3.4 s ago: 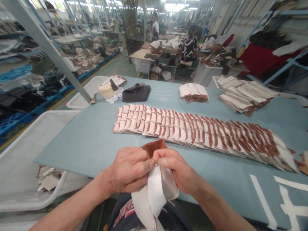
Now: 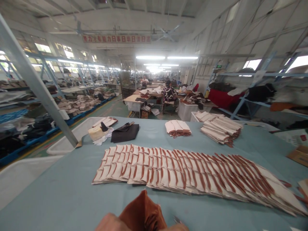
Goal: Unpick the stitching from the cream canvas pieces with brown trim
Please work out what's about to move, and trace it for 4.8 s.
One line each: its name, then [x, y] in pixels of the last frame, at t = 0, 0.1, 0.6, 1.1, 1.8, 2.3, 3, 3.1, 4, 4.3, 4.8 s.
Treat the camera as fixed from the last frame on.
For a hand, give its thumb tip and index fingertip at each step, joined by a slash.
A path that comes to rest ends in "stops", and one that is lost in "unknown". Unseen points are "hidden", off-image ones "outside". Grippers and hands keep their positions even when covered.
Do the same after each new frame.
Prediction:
cream canvas piece with brown trim: hidden hidden hidden [145, 228] outside outside outside outside outside outside outside

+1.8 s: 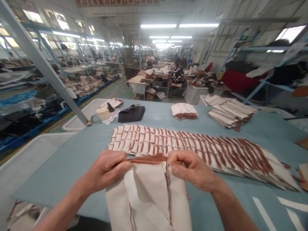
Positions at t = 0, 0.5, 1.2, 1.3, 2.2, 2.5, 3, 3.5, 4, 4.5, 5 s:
cream canvas piece with brown trim: [148, 196] [161, 210] [148, 208] [145, 210] [157, 226] [153, 223] [146, 216] [147, 226] [146, 203] [150, 207] [147, 198]
left hand: [130, 161]/[115, 173] [119, 144]/[131, 172] [153, 167]/[140, 166] [148, 171]/[135, 170] [159, 185]/[154, 189] [156, 182]/[150, 185] [143, 181]/[145, 185] [146, 182]/[141, 185] [147, 176]/[141, 188] [145, 179]/[151, 182] [147, 173]/[141, 179]
right hand: [166, 169]/[172, 175] [175, 160]/[176, 166] [160, 155]/[161, 160] [162, 156]/[165, 162] [158, 179]/[166, 186] [155, 178]/[163, 185] [154, 180]/[160, 186] [150, 182]/[159, 190] [156, 179]/[162, 185] [155, 181]/[160, 185] [157, 175]/[156, 183]

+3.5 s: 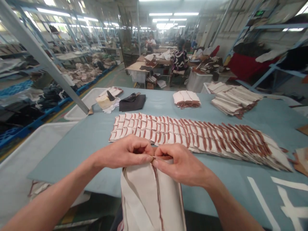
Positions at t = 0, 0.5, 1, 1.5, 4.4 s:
cream canvas piece with brown trim: [153, 196] [152, 177] [156, 180] [152, 173] hidden
left hand: [151, 160]/[146, 163] [152, 154]/[147, 165] [150, 156]/[157, 159] [151, 152]/[146, 158] unknown
right hand: [155, 161]/[163, 167] [160, 158]/[166, 162] [160, 158]/[165, 162] [161, 154]/[161, 161] unknown

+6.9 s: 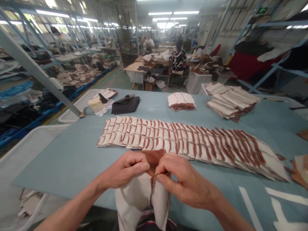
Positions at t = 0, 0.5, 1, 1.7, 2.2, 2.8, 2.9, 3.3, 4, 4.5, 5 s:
cream canvas piece with brown trim: [144, 192] [143, 184] [142, 180] [154, 207] [148, 216] [150, 216] [148, 216] [157, 219] [157, 218] [161, 215] [154, 209]
left hand: [149, 163]/[135, 173] [153, 181]/[139, 180] [134, 164]/[125, 173] [146, 172]/[148, 182] [151, 181]/[142, 190] [146, 181]/[139, 191] [147, 181]/[141, 191] [145, 176]/[144, 180] [145, 179]/[140, 190] [153, 183]/[145, 195] [148, 184]/[154, 183]
right hand: [157, 172]/[160, 180] [152, 169]/[159, 172] [160, 166]/[162, 168] [160, 175]/[160, 180] [153, 183]/[157, 184] [158, 182]/[155, 186] [158, 182]/[157, 187] [158, 177]/[160, 184] [159, 177]/[156, 183] [159, 181]/[161, 185] [163, 186]/[160, 194]

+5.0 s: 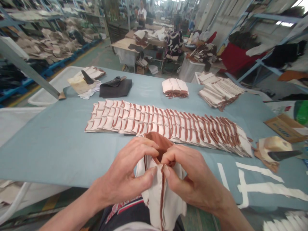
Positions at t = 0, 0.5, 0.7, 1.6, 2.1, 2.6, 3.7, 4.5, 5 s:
cream canvas piece with brown trim: [160, 186] [157, 187] [156, 186] [153, 199] [161, 211] [167, 222] [162, 213] [159, 207] [165, 207]
left hand: [151, 164]/[159, 163] [151, 162]/[156, 173] [151, 163]/[152, 172] [156, 175]/[149, 182] [156, 179]/[153, 189] [167, 189]/[165, 199] [154, 172]/[146, 185] [149, 171]/[144, 182] [148, 172]/[154, 174]
right hand: [168, 165]/[166, 172] [166, 164]/[166, 171] [165, 164]/[165, 169] [162, 172]/[165, 176] [168, 176]/[169, 185] [175, 183]/[172, 192] [162, 179]/[166, 179] [158, 169]/[154, 169] [164, 176]/[169, 184]

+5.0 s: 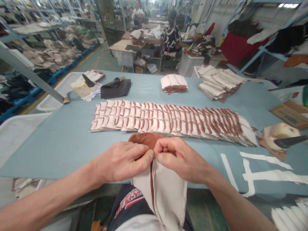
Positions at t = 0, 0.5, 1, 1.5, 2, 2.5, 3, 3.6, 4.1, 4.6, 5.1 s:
cream canvas piece with brown trim: [160, 183] [167, 184] [164, 182] [166, 183] [168, 178] [166, 178] [161, 184] [169, 185] [167, 181] [164, 180] [165, 184]
left hand: [145, 156]/[151, 158] [156, 163]/[158, 161] [159, 155]/[153, 160] [171, 167]/[153, 168] [153, 158]/[141, 169] [158, 153]/[157, 156] [167, 159]/[159, 167] [176, 158]/[162, 171] [167, 156]/[159, 170] [166, 158]/[158, 171] [167, 167]/[165, 174]
right hand: [159, 158]/[163, 163] [170, 163]/[166, 168] [171, 157]/[169, 164] [169, 160]/[170, 169] [180, 163]/[186, 157] [168, 156]/[175, 161] [170, 161]/[172, 159] [172, 163]/[174, 161] [174, 159]/[171, 157] [169, 160]/[173, 165] [170, 162]/[175, 168]

